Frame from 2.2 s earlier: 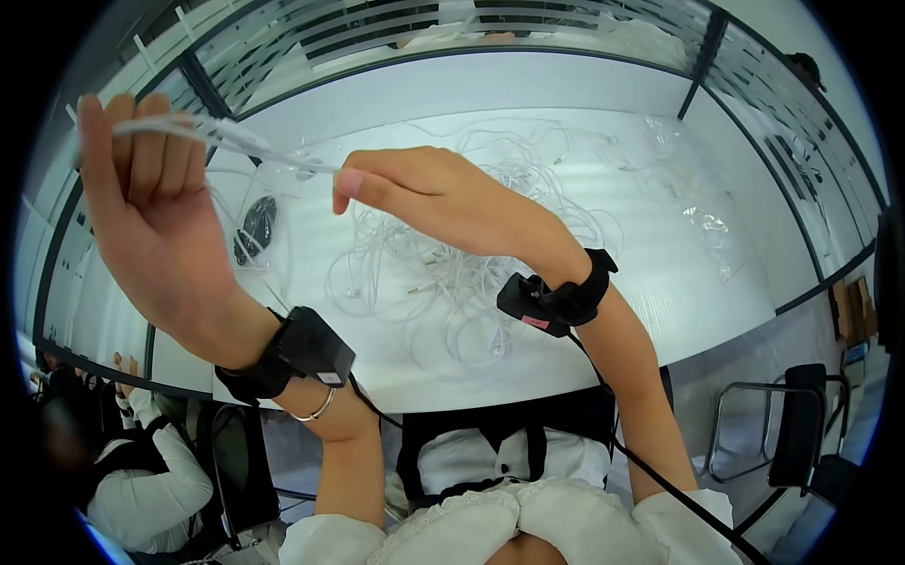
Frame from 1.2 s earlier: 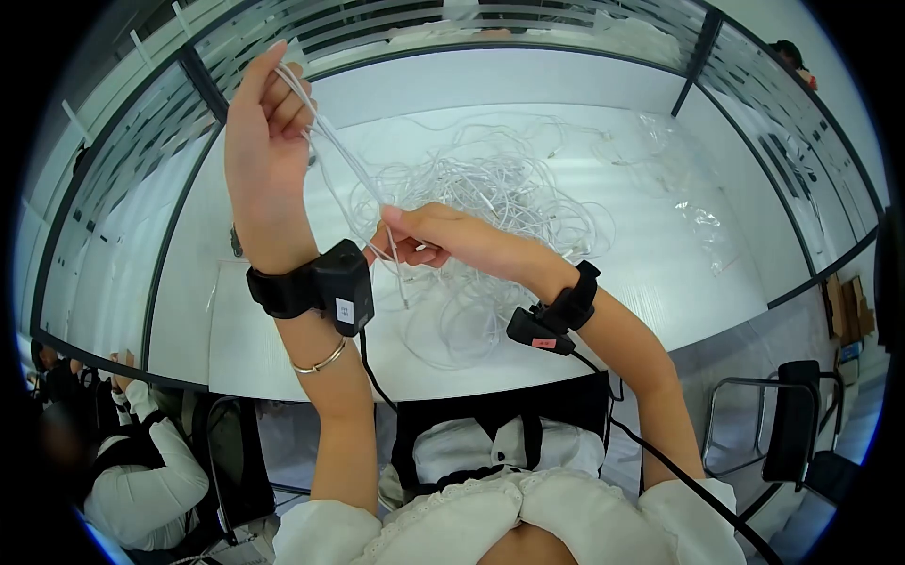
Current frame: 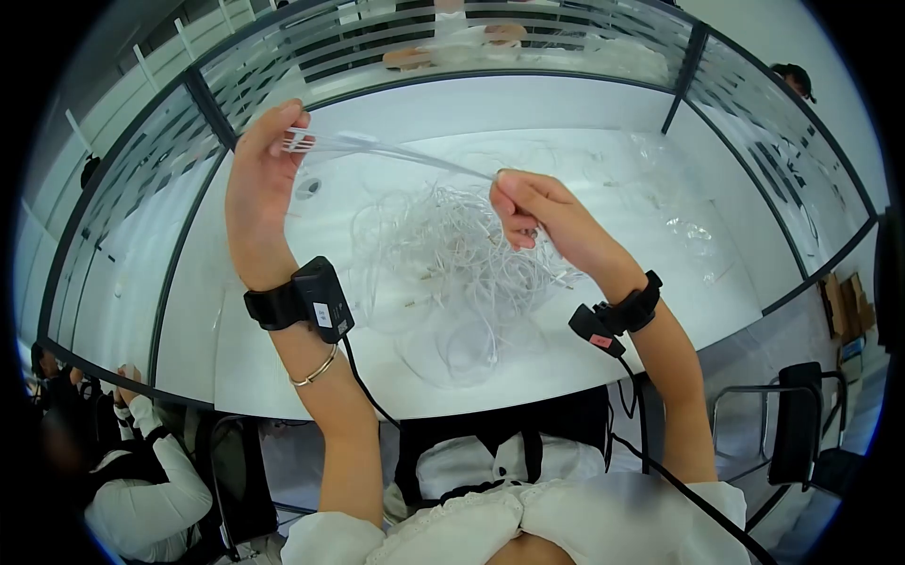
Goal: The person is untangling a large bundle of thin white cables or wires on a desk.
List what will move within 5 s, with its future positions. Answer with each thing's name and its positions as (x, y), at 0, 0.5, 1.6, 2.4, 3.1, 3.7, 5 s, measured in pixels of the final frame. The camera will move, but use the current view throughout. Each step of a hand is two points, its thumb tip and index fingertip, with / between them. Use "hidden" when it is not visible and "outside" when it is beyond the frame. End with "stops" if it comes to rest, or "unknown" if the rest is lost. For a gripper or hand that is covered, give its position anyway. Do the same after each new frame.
white earphone cable: (389, 150) (447, 153) (578, 98) (423, 140) (513, 124) (511, 156) (450, 239)
left hand: (284, 108)/(291, 110) (353, 141)/(358, 140) (521, 138)/(494, 181) (317, 72)/(293, 149) (413, 110)/(375, 148) (521, 241)/(502, 273) (434, 209)/(444, 246)
right hand: (505, 175)/(516, 217) (499, 161)/(516, 193) (639, 62)/(628, 103) (511, 191)/(533, 231) (604, 124)/(605, 162) (530, 117)/(531, 165) (471, 253)/(477, 253)

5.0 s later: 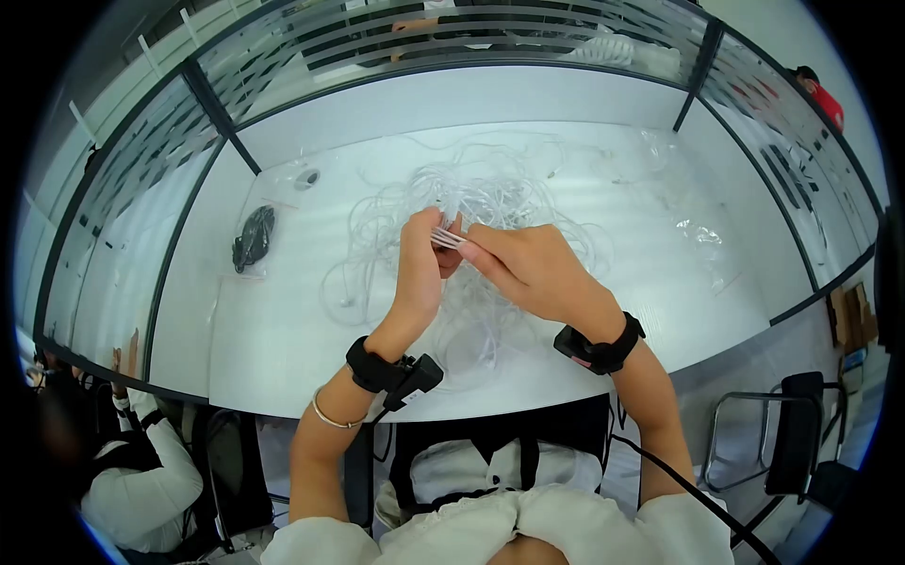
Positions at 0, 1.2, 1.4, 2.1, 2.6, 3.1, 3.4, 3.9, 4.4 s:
white earphone cable: (447, 237) (477, 237) (495, 242) (511, 233) (468, 218) (437, 204) (445, 207) (471, 218) (465, 201)
left hand: (431, 204)/(441, 244) (463, 223)/(457, 265) (498, 248)/(498, 282) (511, 248)/(526, 258) (473, 214)/(490, 229) (445, 201)/(462, 217) (456, 212)/(466, 229) (468, 212)/(471, 237) (462, 200)/(460, 229)
right hand: (468, 253)/(475, 254) (504, 195)/(496, 213) (500, 203)/(489, 216) (491, 208)/(486, 195) (519, 182)/(514, 168) (473, 228)/(460, 202) (471, 220)/(463, 201) (482, 228)/(480, 219) (474, 214)/(474, 205)

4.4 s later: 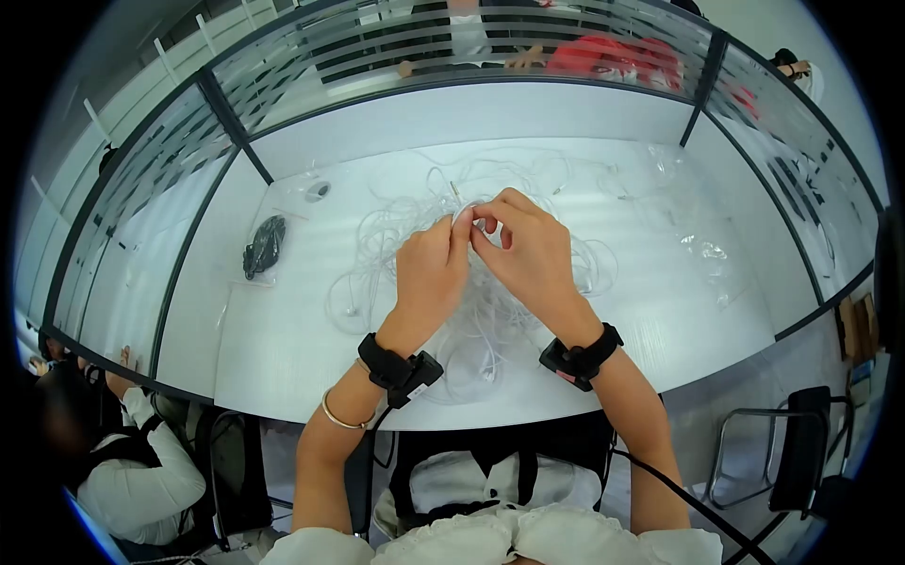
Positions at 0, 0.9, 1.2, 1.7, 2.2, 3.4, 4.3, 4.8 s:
white earphone cable: (468, 215) (458, 235) (463, 241) (465, 239) (470, 238) (542, 220) (487, 229) (483, 238)
left hand: (465, 214)/(463, 242) (449, 201)/(455, 246) (450, 208)/(460, 247) (445, 202)/(456, 232) (450, 210)/(461, 240) (520, 253)/(509, 288) (488, 240)/(490, 263) (491, 245)/(485, 269)
right hand: (476, 228)/(476, 219) (470, 256)/(471, 244) (462, 259)/(467, 249) (464, 267)/(473, 254) (480, 254)/(487, 256) (580, 159)/(566, 175) (527, 214)/(515, 217) (498, 224)/(509, 240)

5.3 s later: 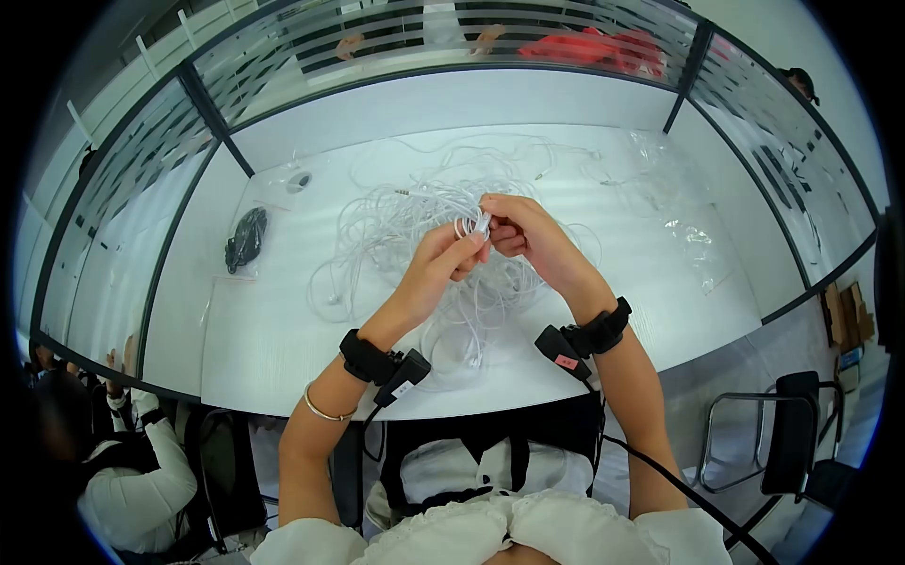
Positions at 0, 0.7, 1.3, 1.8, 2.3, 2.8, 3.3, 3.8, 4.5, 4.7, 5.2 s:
white earphone cable: (474, 226) (474, 221) (476, 219) (481, 222) (490, 235) (503, 233) (504, 226) (521, 224) (514, 219) (470, 220) (442, 200)
left hand: (478, 230)/(479, 257) (488, 229)/(489, 249) (482, 229)/(482, 257) (486, 237)/(480, 265) (501, 261)/(487, 277) (505, 266)/(483, 279) (500, 259)/(483, 271) (506, 255)/(491, 268) (509, 255)/(496, 246) (491, 234)/(481, 219) (460, 201)/(462, 197)
right hand: (489, 198)/(503, 225) (486, 201)/(490, 222) (494, 197)/(498, 207) (490, 205)/(490, 208) (476, 221)/(481, 232) (485, 235)/(495, 232) (494, 219)/(494, 230) (525, 165)/(539, 201) (506, 179)/(519, 203) (484, 212)/(481, 199) (473, 216)/(478, 206)

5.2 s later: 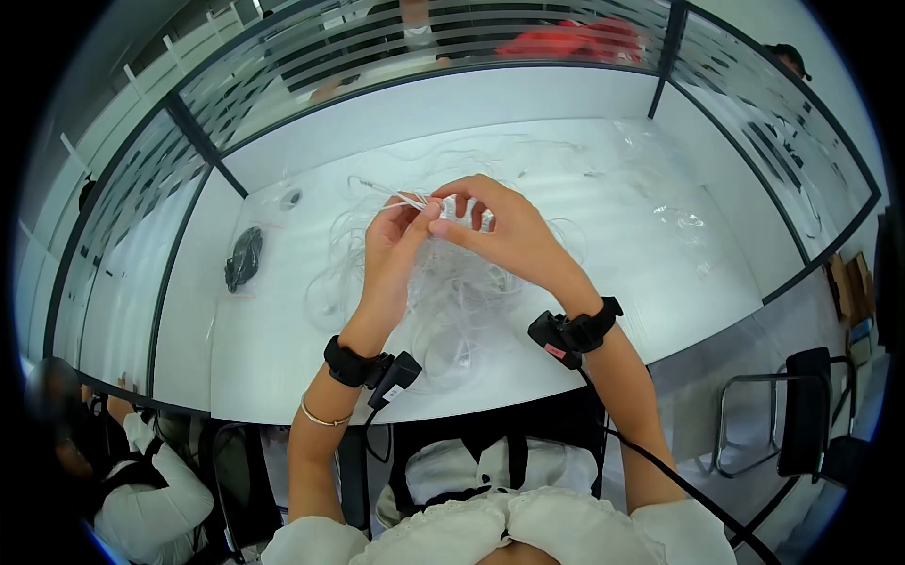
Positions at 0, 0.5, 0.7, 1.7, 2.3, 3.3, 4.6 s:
white earphone cable: (414, 206) (620, 158) (668, 143) hidden hidden hidden hidden
tangled bundle of white cables: (438, 266) (438, 266) (438, 266) (438, 266) (438, 266) (398, 254) (416, 272)
left hand: (431, 205)/(435, 201) (394, 253)/(403, 253) (376, 253)/(382, 254) (423, 269)/(426, 217) (387, 262)/(389, 218) (379, 232)/(375, 215) (378, 237)/(385, 231)
right hand: (443, 219)/(450, 208) (623, 103)/(611, 111) (664, 109)/(660, 120) (506, 199)/(496, 184) (414, 231)/(411, 224) (427, 216)/(430, 206) (424, 243)/(426, 237)

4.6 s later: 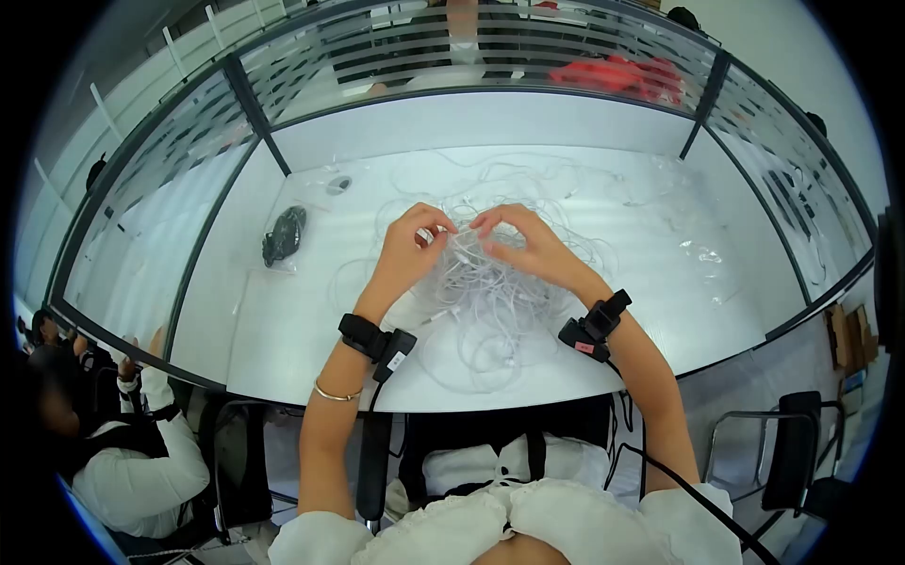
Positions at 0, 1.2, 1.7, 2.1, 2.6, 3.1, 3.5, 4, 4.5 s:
tangled bundle of white cables: (478, 271) (474, 253) (496, 249) (503, 245) (481, 210) (494, 259) (488, 253) (473, 221) (477, 237)
long white cable: hidden (481, 82) (600, 73) (713, 89) (711, 101) (651, 53) (589, 91) (398, 92) (419, 105)
left hand: (442, 234)/(450, 230) (468, 87)/(453, 81) (517, 160)/(512, 107) (474, 173)/(472, 169) (362, 108)/(364, 109) (454, 220)/(476, 176) (444, 177)/(443, 184) (390, 76)/(394, 83) (442, 105)/(450, 114)
right hand: (490, 247)/(491, 241) (450, 176)/(443, 169) (590, 77)/(557, 88) (751, 119)/(735, 93) (775, 143)/(764, 115) (717, 91)/(687, 56) (645, 83)/(615, 90) (462, 143)/(453, 143) (487, 133)/(474, 147)

